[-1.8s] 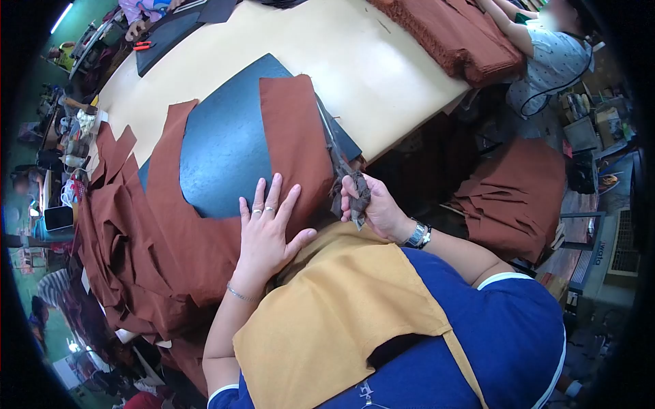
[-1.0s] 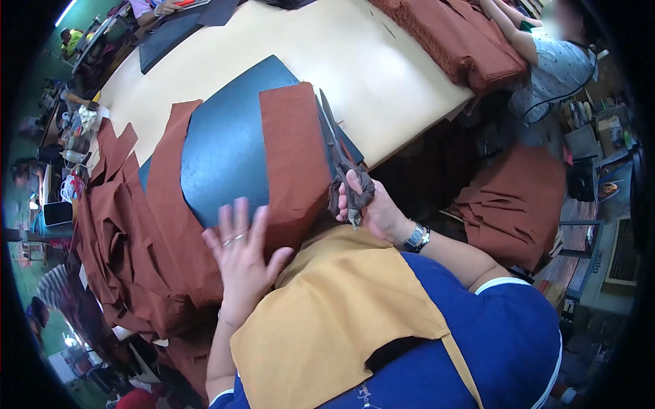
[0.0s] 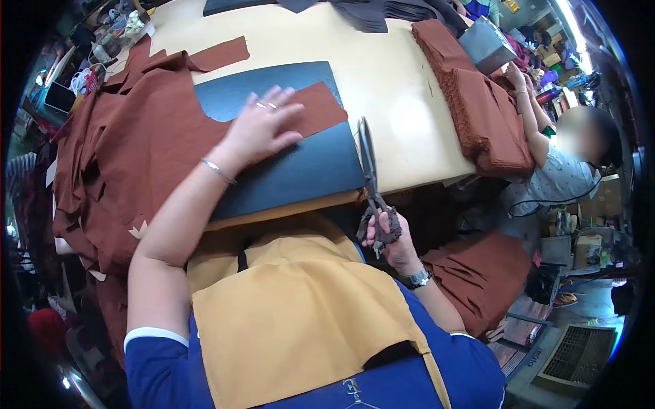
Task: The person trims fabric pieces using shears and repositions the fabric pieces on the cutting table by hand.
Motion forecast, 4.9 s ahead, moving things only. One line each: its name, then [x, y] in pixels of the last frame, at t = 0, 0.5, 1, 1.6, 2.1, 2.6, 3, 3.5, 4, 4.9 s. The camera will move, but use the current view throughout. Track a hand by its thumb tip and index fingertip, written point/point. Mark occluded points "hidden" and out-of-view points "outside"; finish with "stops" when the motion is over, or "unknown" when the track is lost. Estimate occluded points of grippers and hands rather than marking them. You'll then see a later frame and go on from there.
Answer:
large shears with cloth-wrapped handles: [372, 192] [360, 203] [356, 199] [339, 181] [335, 183] [337, 184] [338, 181] [346, 184] [366, 193] [366, 191]
rust-brown U-shaped fabric piece: [169, 143] [173, 156] [171, 156] [198, 166] [201, 172] [201, 172] [199, 172] [196, 172] [189, 164] [176, 147]
left hand: [294, 136]/[297, 106] [290, 163]/[295, 149] [279, 156]/[302, 140] [312, 150]/[309, 121] stops
right hand: [383, 212]/[372, 221] [384, 224]/[366, 236] [379, 217]/[361, 231] [356, 197]/[334, 210] [341, 198]/[329, 209] [339, 201]/[331, 209] [340, 197]/[331, 204] [355, 198]/[344, 209] [382, 216]/[382, 221] [378, 214]/[383, 221]

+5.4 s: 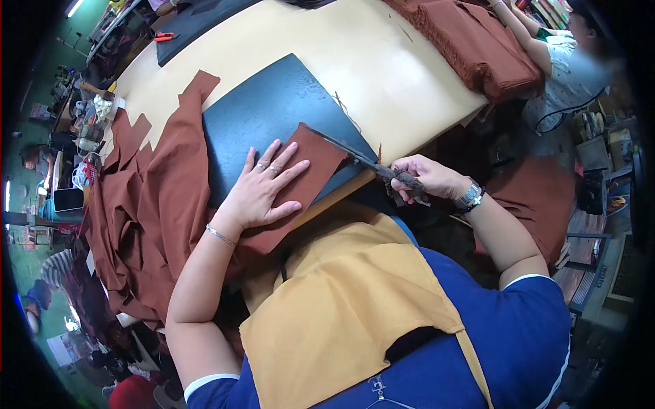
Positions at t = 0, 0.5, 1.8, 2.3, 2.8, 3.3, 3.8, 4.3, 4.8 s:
large shears with cloth-wrapped handles: [377, 169] [371, 161] [410, 153] [365, 187] [363, 194] [347, 186] [360, 182] [389, 186] [375, 186]
rust-brown U-shaped fabric piece: [182, 201] [182, 201] [189, 155] [181, 162] [180, 164] [179, 161] [180, 172] [182, 179] [185, 176]
right hand: [390, 185]/[396, 190] [382, 176]/[389, 181] [431, 171]/[421, 180] [394, 203]/[389, 218] [395, 217]/[389, 222] [363, 199]/[358, 213] [379, 203]/[378, 210] [431, 193]/[429, 198] [411, 199]/[417, 196]

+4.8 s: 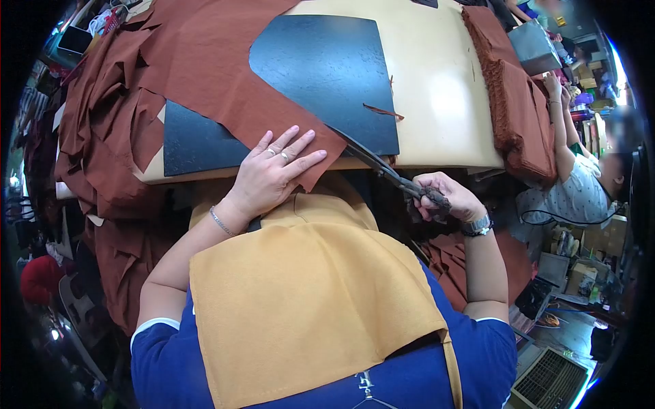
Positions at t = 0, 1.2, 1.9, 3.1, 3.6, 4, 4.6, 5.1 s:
large shears with cloth-wrapped handles: [391, 175] [380, 168] [377, 165] [358, 158] [354, 158] [351, 160] [342, 153] [344, 152]
rust-brown U-shaped fabric piece: [215, 59] [222, 56] [225, 52] [234, 65] [235, 70] [234, 68] [225, 80] [223, 87]
left hand: [296, 171]/[322, 153] [305, 187]/[328, 162] [313, 194]/[335, 169] [305, 203]/[341, 186] [294, 203]/[340, 192] [300, 182]/[313, 136] [243, 102]/[231, 66] [245, 120]/[229, 69]
right hand: [420, 204]/[421, 205] [405, 194]/[410, 196] [398, 192]/[404, 195] [376, 180]/[383, 185] [371, 180]/[379, 186] [370, 183]/[379, 189] [367, 181]/[377, 186] [375, 173]/[380, 179]

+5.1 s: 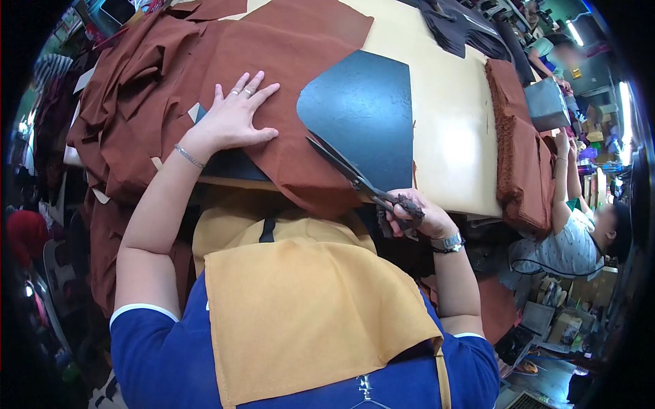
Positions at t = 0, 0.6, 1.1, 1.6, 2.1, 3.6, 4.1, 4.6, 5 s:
large shears with cloth-wrapped handles: [366, 186] [361, 188] [362, 190] [344, 188] [342, 190] [352, 189] [356, 186] stops
rust-brown U-shaped fabric piece: [266, 102] hidden hidden hidden [274, 102] [280, 93] [280, 94] [278, 98] [276, 102]
right hand: [391, 210]/[394, 216] [384, 215]/[390, 220] [386, 215]/[390, 221] [358, 215]/[362, 221] [350, 216]/[353, 222] [352, 209]/[354, 218] [360, 207]/[358, 216] stops

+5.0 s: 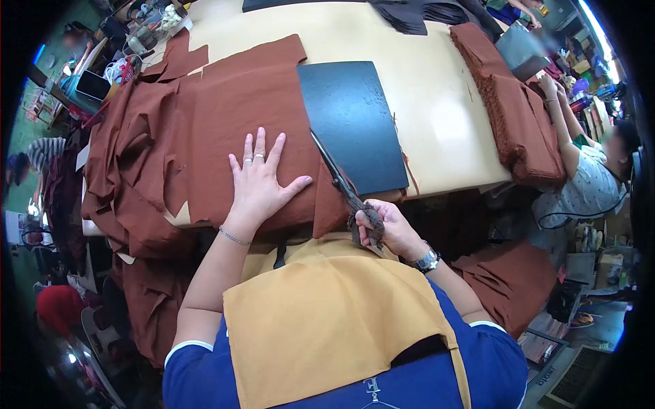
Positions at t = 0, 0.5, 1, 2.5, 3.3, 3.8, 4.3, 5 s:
rust-brown U-shaped fabric piece: [254, 138] [254, 139] hidden hidden hidden [252, 158] [252, 158] [268, 145]

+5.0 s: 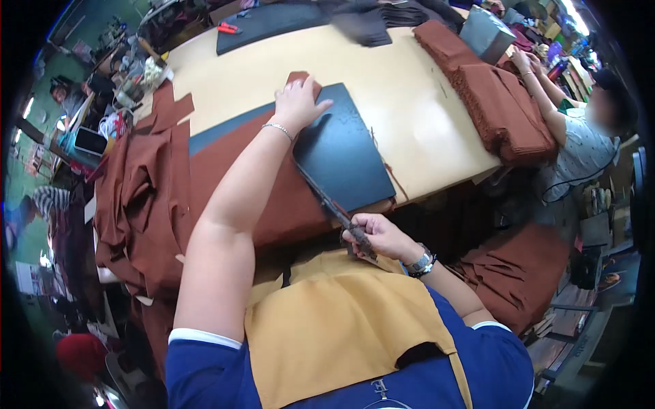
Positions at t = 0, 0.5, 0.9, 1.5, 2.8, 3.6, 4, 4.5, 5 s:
rust-brown U-shaped fabric piece: [261, 179] [257, 181] hidden hidden hidden [275, 205] [279, 208] [284, 211] hidden
left hand: [330, 102]/[312, 84] [286, 78]/[274, 62] unknown
right hand: [345, 236]/[351, 240] [345, 235]/[353, 238] [347, 224]/[355, 235] [343, 224]/[350, 233] [345, 223]/[350, 233] [347, 224]/[350, 233] [343, 220]/[348, 229] stops

